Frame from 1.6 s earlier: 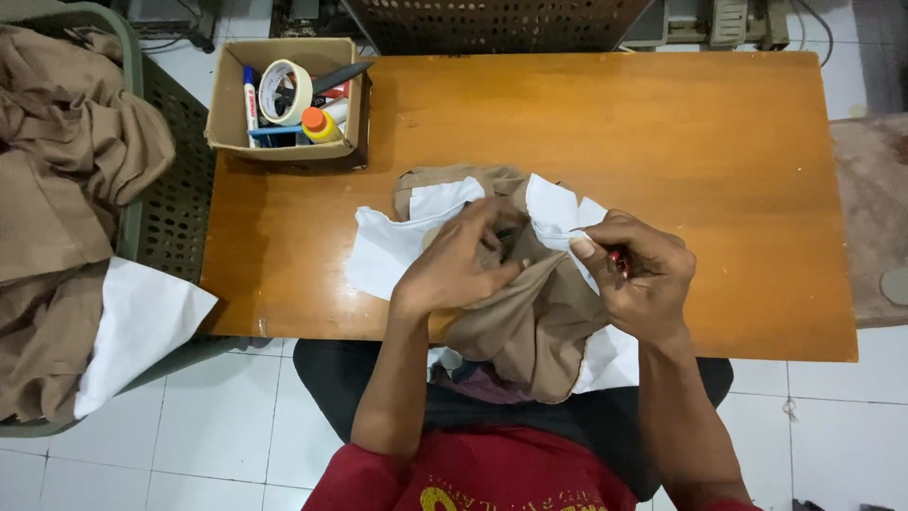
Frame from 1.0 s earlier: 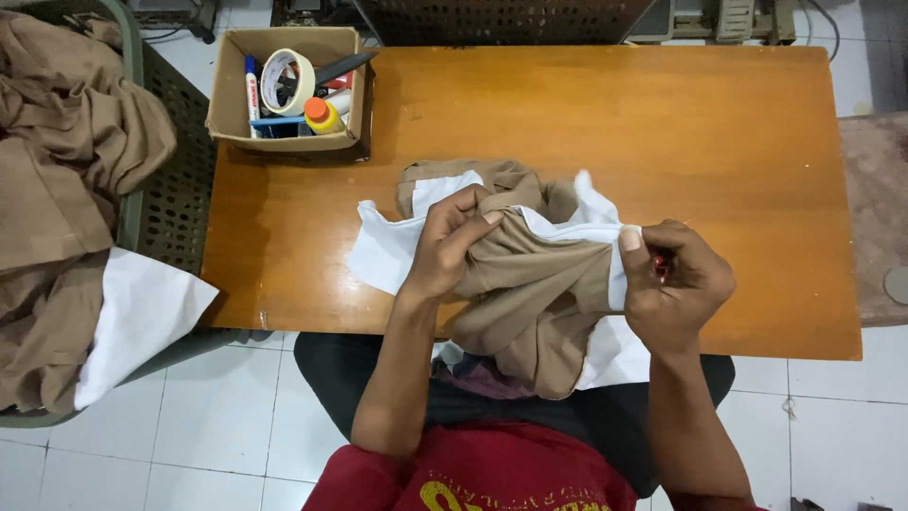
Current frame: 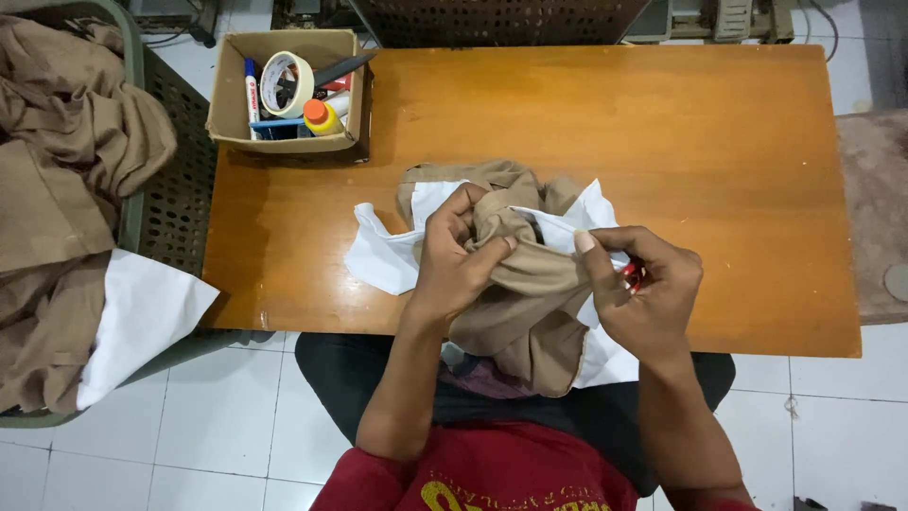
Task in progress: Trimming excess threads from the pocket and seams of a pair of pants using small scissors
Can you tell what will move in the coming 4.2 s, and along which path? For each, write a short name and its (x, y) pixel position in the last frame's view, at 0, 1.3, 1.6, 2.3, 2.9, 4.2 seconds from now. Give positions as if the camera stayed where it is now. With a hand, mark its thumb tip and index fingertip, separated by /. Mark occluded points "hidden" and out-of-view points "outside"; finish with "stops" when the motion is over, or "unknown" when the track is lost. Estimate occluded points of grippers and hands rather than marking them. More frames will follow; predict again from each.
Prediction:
brown pants with white pockets: (522, 284) (519, 282) (511, 270) (548, 250) (554, 246) (546, 244)
small red thread snips: (633, 274) (631, 302) (589, 322) (674, 202) (685, 239) (594, 258)
left hand: (512, 242)/(508, 217) (482, 237)/(492, 203) (523, 183)/(526, 157) (462, 212)/(466, 184) (465, 227)/(459, 217) (451, 211)/(455, 223)
right hand: (584, 239)/(585, 241) (594, 270)/(599, 270) (549, 283)/(572, 249) (623, 183)/(637, 175) (669, 227)/(686, 195) (548, 239)/(548, 243)

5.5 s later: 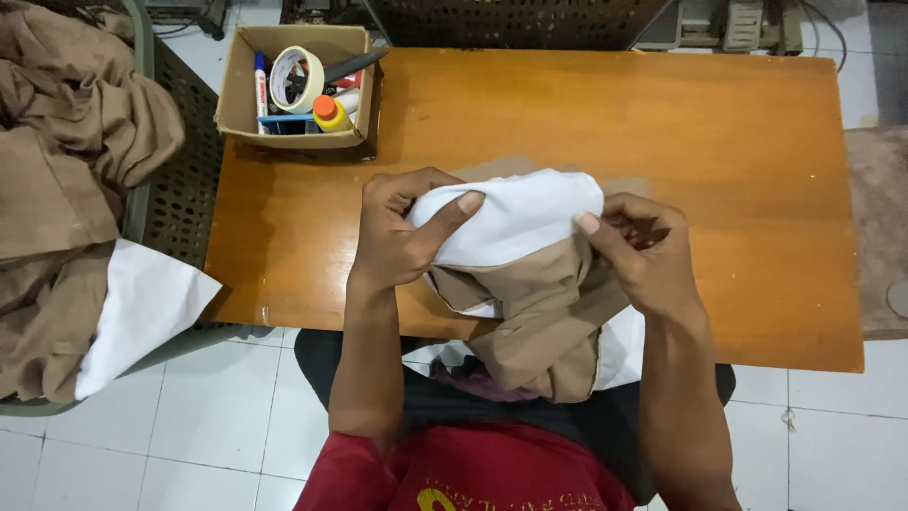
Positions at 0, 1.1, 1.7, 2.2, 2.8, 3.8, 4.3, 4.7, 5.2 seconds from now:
small red thread snips: (637, 236) (659, 268) (676, 270) (647, 283) (625, 281) (655, 269) (657, 264) (658, 266) (646, 289)
left hand: (477, 199)/(475, 201) (537, 269)/(537, 229) (518, 256)/(519, 233) (519, 260)/(521, 236) (523, 271)/(500, 199) (487, 261)/(475, 255) (478, 262)/(463, 260) (477, 261)/(460, 264) (494, 266)/(482, 261)
right hand: (578, 216)/(580, 220) (615, 220)/(606, 243) (604, 238)/(598, 253) (589, 235)/(624, 206) (567, 269)/(568, 234) (588, 264)/(604, 227) (586, 266)/(605, 227) (588, 264)/(608, 228) (590, 259)/(610, 227)

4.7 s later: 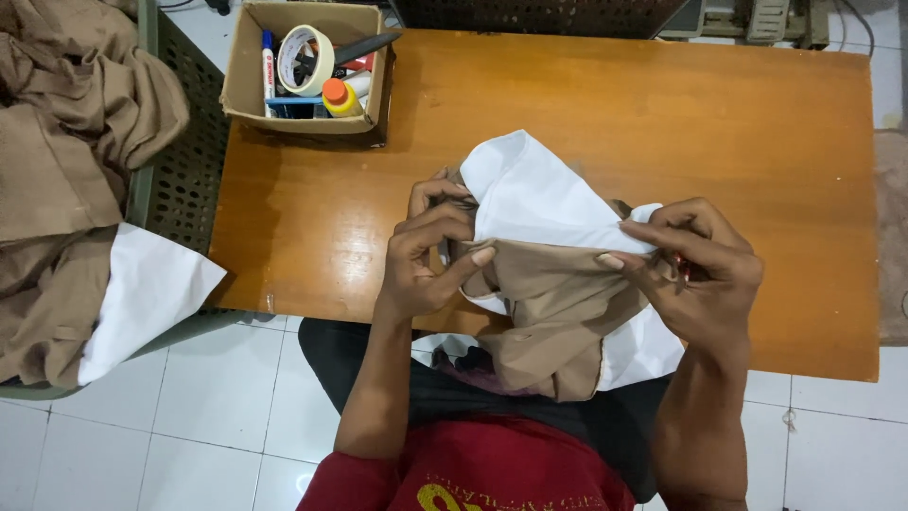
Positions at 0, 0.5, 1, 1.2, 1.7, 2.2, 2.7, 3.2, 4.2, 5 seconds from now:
small red thread snips: (681, 268) (669, 293) (633, 268) (644, 266) (615, 308) (613, 324) (630, 337) (620, 381) (570, 323) (574, 333)
left hand: (490, 257)/(472, 259) (508, 262)/(496, 257) (538, 270)/(531, 266) (546, 264)/(533, 238) (528, 250)/(534, 253) (546, 233)/(518, 183) (488, 188)/(490, 208) (456, 202)/(464, 210) (490, 220)/(480, 246) (488, 208)/(477, 230)
right hand: (605, 262)/(630, 225) (610, 258)/(634, 226) (576, 242)/(577, 246) (593, 233)/(593, 238) (564, 270)/(559, 220) (588, 292)/(593, 282) (606, 292)/(610, 298) (572, 358)/(599, 300) (531, 284)/(525, 293) (536, 295)/(528, 304)

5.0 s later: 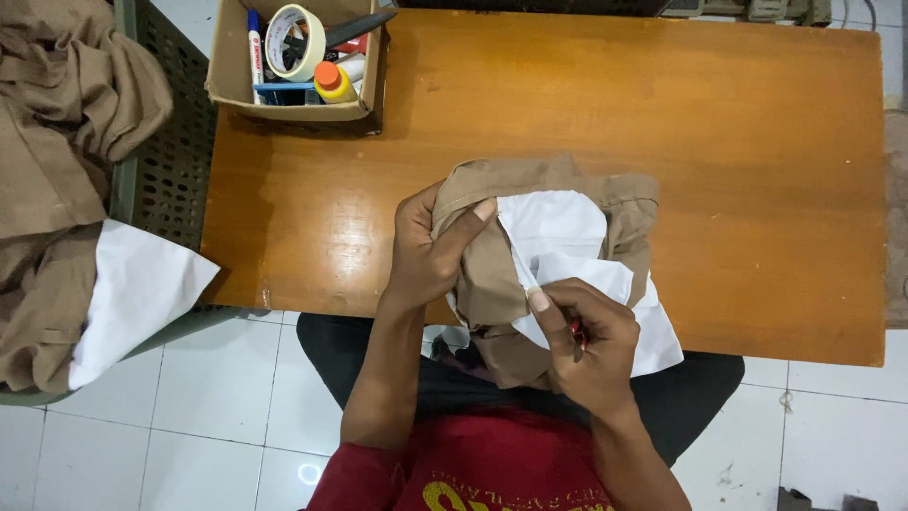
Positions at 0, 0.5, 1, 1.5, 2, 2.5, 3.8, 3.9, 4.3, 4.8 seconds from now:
brown pants with white pockets: (546, 263) (536, 263) (529, 261) (523, 272) (525, 261) (524, 256) (519, 260) (521, 263) (517, 273) (517, 279)
small red thread snips: (577, 334) (638, 297) (622, 288) (608, 280) (597, 274) (599, 300) (623, 302) (602, 287) (611, 291) (599, 310)
left hand: (487, 206)/(475, 230) (463, 215)/(467, 200) (397, 188)/(394, 183) (430, 206)/(429, 181) (554, 304)/(499, 274) (531, 284)/(511, 296) (509, 292)/(490, 315) (514, 306)/(493, 319) (497, 215)/(487, 159) (491, 210)/(468, 247)
right hand: (537, 295)/(529, 304) (579, 282)/(619, 246) (540, 396)/(546, 422) (580, 434)/(632, 425) (566, 259)/(565, 256) (568, 271)/(564, 273) (588, 260)/(605, 242) (563, 254)/(573, 222) (565, 262)/(565, 246) (552, 263)/(574, 238)

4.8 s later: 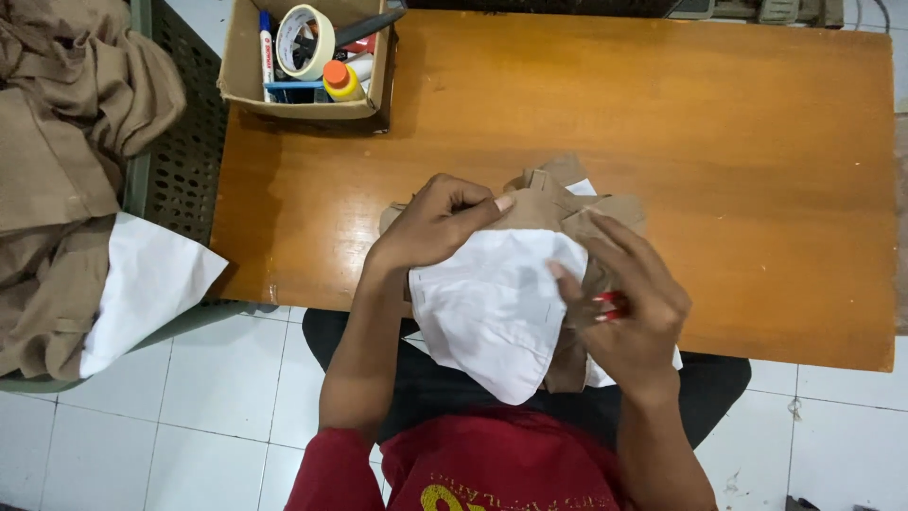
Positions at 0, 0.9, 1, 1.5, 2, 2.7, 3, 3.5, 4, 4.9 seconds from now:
small red thread snips: (603, 307) (629, 247) (627, 244) (556, 313) (562, 308) (555, 277) (554, 259) (553, 250) (552, 249) (579, 290)
left hand: (497, 208)/(474, 245) (498, 262)/(507, 189) (506, 277)/(516, 215) (504, 263)/(515, 225) (510, 257)/(519, 224) (511, 245)/(525, 216) (515, 245)/(529, 221) (517, 246)/(531, 224) (517, 248)/(532, 224) (517, 245)/(530, 216)
right hand: (556, 259)/(579, 235) (574, 245)/(567, 207) (570, 235)/(565, 215) (529, 261)/(528, 248) (550, 256)/(547, 251) (557, 277)/(555, 257) (561, 262)/(559, 246) (565, 249)/(561, 239) (563, 246)/(559, 237) (538, 276)/(556, 248)

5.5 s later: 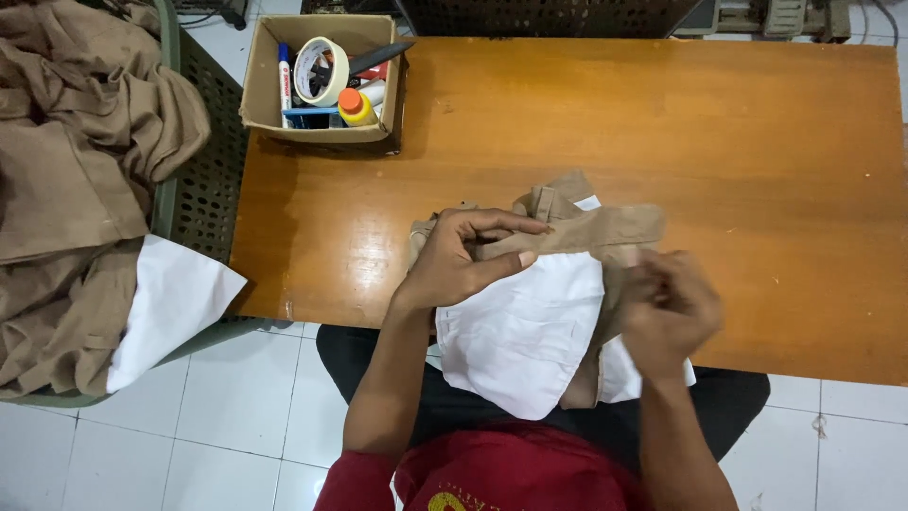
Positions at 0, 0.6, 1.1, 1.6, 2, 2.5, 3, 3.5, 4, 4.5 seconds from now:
brown pants with white pockets: (546, 291) (551, 293) (547, 291) (567, 284) (557, 276) (522, 262) (528, 252) (542, 240) (577, 234) (559, 263)
small red thread snips: (655, 294) (722, 290) (687, 264) (768, 218) (576, 334) (685, 320) (575, 316) (625, 293) (666, 265) (708, 294)
left hand: (529, 260)/(540, 228) (522, 268)/(544, 229) (481, 246)/(485, 206) (495, 223)/(490, 211) (500, 209)/(497, 188) (465, 136)/(455, 95) (554, 137)/(555, 98) (502, 109)/(483, 74) (503, 296)/(509, 288) (436, 317)/(490, 257)
right hand: (642, 258)/(636, 258) (682, 252)/(716, 228) (629, 242)/(636, 237) (721, 185)/(740, 176) (526, 332)/(559, 290) (644, 283)/(650, 274) (516, 309)/(520, 291) (581, 279)/(586, 279) (619, 239)/(614, 246) (630, 259)/(627, 268)

